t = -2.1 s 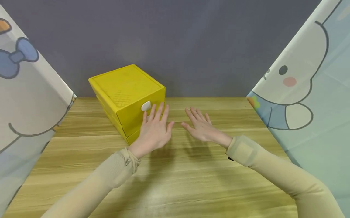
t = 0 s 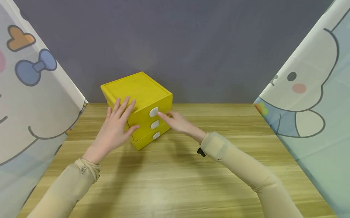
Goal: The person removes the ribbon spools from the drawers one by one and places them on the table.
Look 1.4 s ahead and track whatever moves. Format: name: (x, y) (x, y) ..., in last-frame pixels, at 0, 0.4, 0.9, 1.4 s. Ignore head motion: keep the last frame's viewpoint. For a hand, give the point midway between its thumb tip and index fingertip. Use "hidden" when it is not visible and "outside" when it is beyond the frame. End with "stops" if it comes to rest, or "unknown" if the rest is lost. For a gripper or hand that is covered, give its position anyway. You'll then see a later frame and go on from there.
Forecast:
right hand: (160, 114) (156, 113) (151, 113) (150, 114)

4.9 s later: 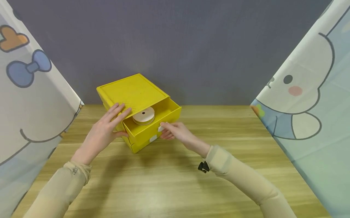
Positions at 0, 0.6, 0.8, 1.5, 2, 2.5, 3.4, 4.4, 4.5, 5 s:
yellow plastic drawer with white handle: hidden (155, 125) (155, 125) (156, 126) (156, 127) (157, 127) (158, 129) (159, 130) stops

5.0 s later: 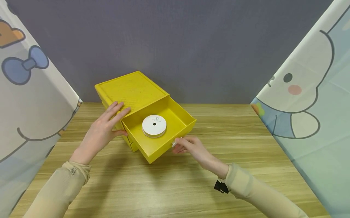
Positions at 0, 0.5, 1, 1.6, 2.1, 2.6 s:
right hand: (174, 145) (178, 144) (187, 144) (184, 133) (180, 125) (174, 118)

